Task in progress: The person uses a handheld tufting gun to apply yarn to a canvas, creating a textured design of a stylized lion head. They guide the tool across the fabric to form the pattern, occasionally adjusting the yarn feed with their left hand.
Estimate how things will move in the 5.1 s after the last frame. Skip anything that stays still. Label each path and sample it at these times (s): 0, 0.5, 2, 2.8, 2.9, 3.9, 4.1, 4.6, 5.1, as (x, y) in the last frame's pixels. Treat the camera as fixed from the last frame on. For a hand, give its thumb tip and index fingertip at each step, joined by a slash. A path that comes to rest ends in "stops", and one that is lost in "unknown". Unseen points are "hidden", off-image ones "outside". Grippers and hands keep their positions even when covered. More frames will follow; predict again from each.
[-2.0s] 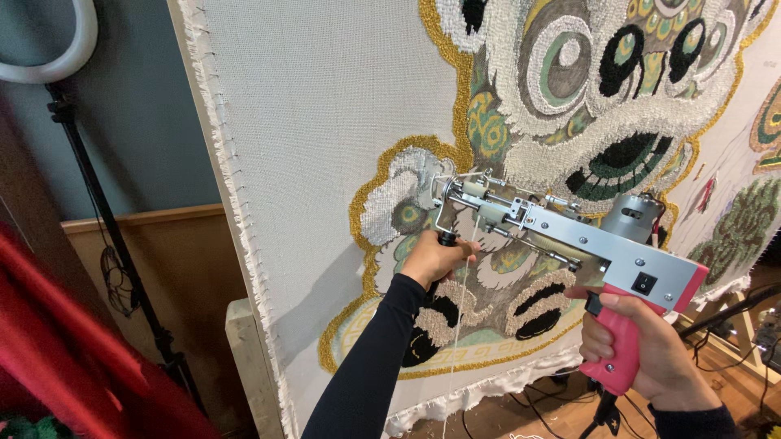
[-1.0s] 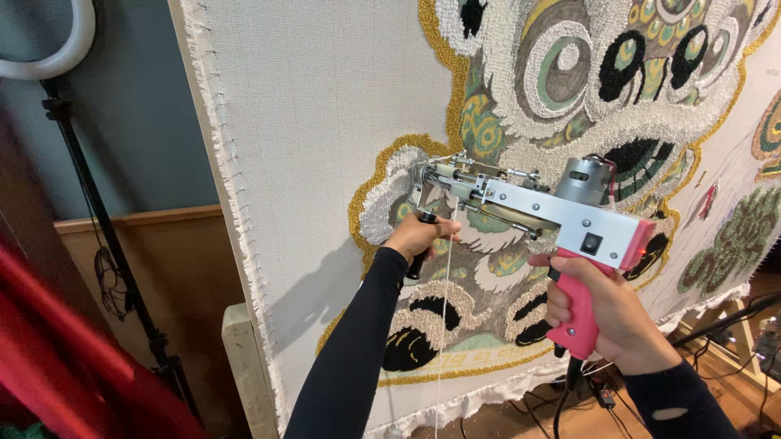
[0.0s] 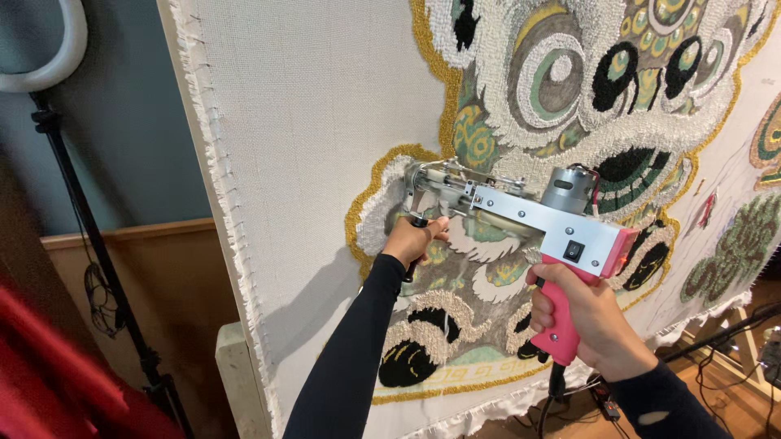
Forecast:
pink and silver tufting gun: (524, 216) (525, 211) (538, 211) (596, 239) (597, 238) (575, 249) (572, 246) (559, 237) (520, 219)
left hand: (445, 220)/(440, 233) (445, 214)/(441, 227) (455, 214)/(453, 219) (490, 232)/(491, 239) (488, 237)/(487, 247) (477, 260)/(475, 265) (473, 260)/(473, 264) (472, 251)/(470, 256) (451, 224)/(447, 235)
right hand: (541, 271)/(535, 281) (541, 265)/(534, 275) (558, 268)/(535, 271) (626, 301)/(584, 289) (626, 302)/(584, 291) (607, 304)/(566, 301) (604, 302)/(565, 300) (589, 292)/(554, 292) (546, 273)/(530, 277)

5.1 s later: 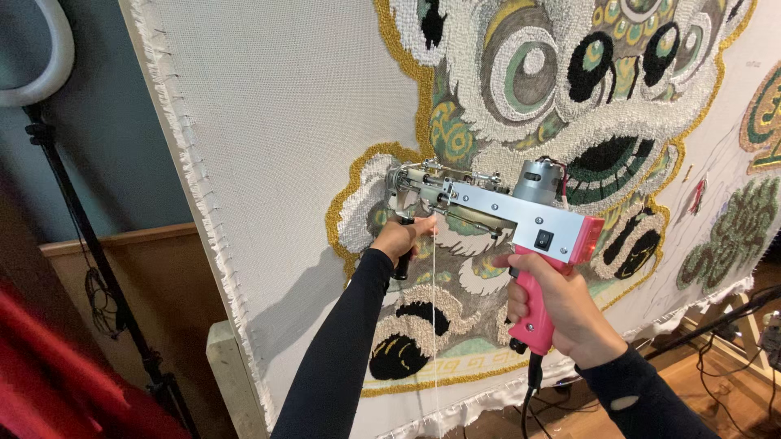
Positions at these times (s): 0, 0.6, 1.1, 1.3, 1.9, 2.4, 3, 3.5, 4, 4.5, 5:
pink and silver tufting gun: (497, 210) (499, 205) (497, 207) (497, 208) (502, 208) (564, 227) (557, 243) (546, 242) (531, 231) (503, 214) (499, 215)
left hand: (433, 217)/(431, 229) (433, 209)/(434, 218) (434, 207)/(430, 216) (433, 206)/(434, 210) (435, 211)/(437, 210) (470, 226)/(468, 232) (466, 244)/(465, 248) (457, 251)/(457, 257) (451, 251)/(443, 253) (437, 243)/(433, 247) (429, 232)/(428, 233)
right hand: (516, 261)/(502, 265) (515, 257)/(500, 263) (513, 258)/(499, 264) (515, 260)/(497, 262) (519, 264)/(500, 266) (586, 285)/(546, 278) (581, 301)/(545, 298) (570, 299)/(536, 296) (555, 288)/(524, 287) (527, 266)/(503, 266) (520, 268)/(501, 269)

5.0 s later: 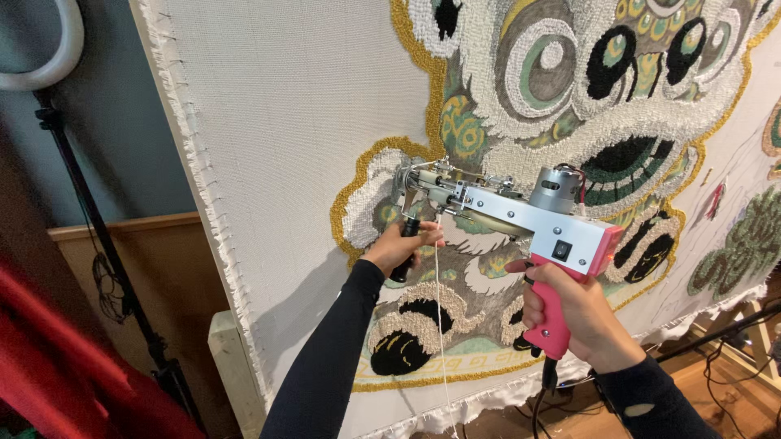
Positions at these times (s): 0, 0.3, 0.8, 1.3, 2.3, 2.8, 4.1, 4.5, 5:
pink and silver tufting gun: (511, 216) (507, 217) (509, 212) (511, 211) (531, 220) (583, 243) (547, 270) (541, 263) (516, 244)
left hand: (437, 231)/(436, 232) (437, 224)/(434, 230) (434, 215)/(432, 222) (434, 214)/(434, 224) (454, 224)/(452, 212) (474, 240)/(475, 246) (439, 278)/(437, 283) (446, 274)/(441, 281) (441, 253)/(437, 260)
right hand: (531, 272)/(511, 271) (526, 271)/(510, 274) (524, 267)/(509, 271) (524, 268)/(512, 273) (549, 285)/(523, 275) (606, 309)/(567, 299) (568, 330)/(528, 326) (560, 323)/(524, 321) (533, 300)/(506, 301)

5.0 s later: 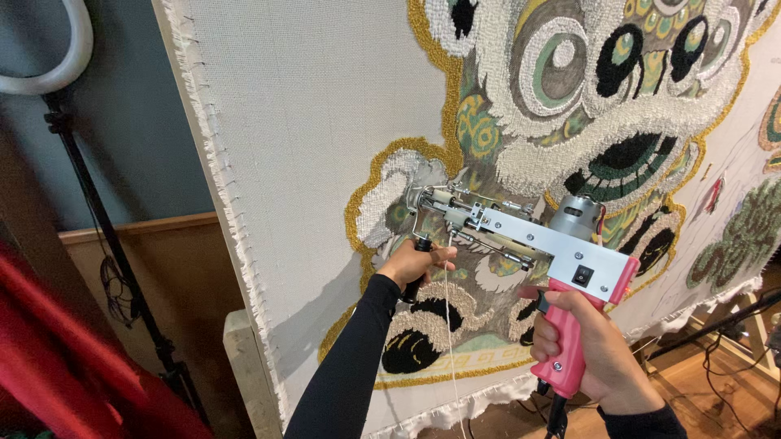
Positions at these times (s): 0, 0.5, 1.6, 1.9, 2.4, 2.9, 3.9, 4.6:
pink and silver tufting gun: (531, 239) (529, 236) (570, 247) (557, 239) (524, 226) stops
left hand: (453, 250)/(448, 256) (450, 246)/(451, 253) (472, 258)/(473, 267) (465, 251)/(466, 261) (449, 242)/(455, 246) (440, 234)/(442, 246) (438, 232)/(434, 244) (440, 227)/(440, 240)
right hand: (553, 295)/(524, 297) (552, 294)/(533, 294) (601, 310)/(562, 304) (588, 301)/(551, 297) (547, 283)/(519, 282) (528, 278)/(516, 288) stops

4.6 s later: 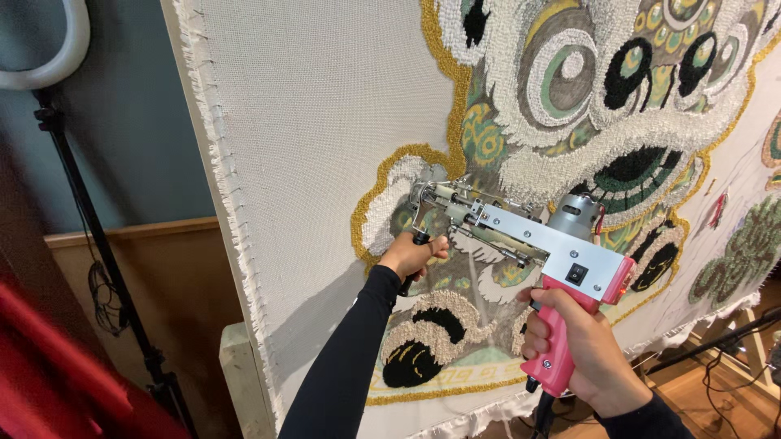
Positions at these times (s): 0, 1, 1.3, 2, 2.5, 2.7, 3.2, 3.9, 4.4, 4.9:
pink and silver tufting gun: (527, 237) (528, 233) (529, 232) (531, 228) (534, 226) (536, 228) (560, 238) (603, 274) (586, 271) (580, 270)
left hand: (444, 237)/(443, 250) (445, 233)/(446, 244) (446, 231)/(447, 242) (446, 224)/(446, 237) (447, 222)/(448, 232) (448, 223)/(449, 234) (477, 234)/(473, 224) (496, 259)/(490, 262) (484, 275)/(482, 282) (479, 283)/(475, 287)
right hand: (539, 295)/(525, 301) (539, 294)/(533, 297) (541, 294)/(529, 294) (544, 287)/(532, 290) (546, 287)/(535, 290) (548, 290)/(535, 293) (583, 306)/(553, 294) (625, 348)/(581, 326) (612, 342)/(569, 332) (605, 341)/(565, 332)

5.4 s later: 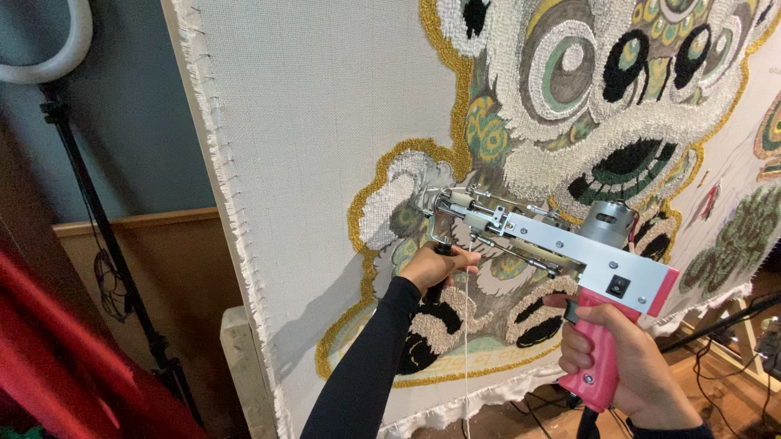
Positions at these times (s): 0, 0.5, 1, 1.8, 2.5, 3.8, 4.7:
pink and silver tufting gun: (560, 246) (522, 226) (525, 223) (526, 220) (522, 220) (545, 222) (609, 270)
left hand: (474, 256)/(475, 261) (453, 239)/(454, 246) (443, 231)/(436, 244) (448, 222)/(446, 235) (450, 216)/(449, 229) (471, 220)/(472, 215) (455, 217)/(430, 201)
right hand: (581, 311)/(546, 304) (537, 288)/(516, 283) (531, 285)/(521, 287) (538, 287)/(522, 281) (537, 282)/(530, 281) (568, 293)/(543, 275) (622, 347)/(581, 316)

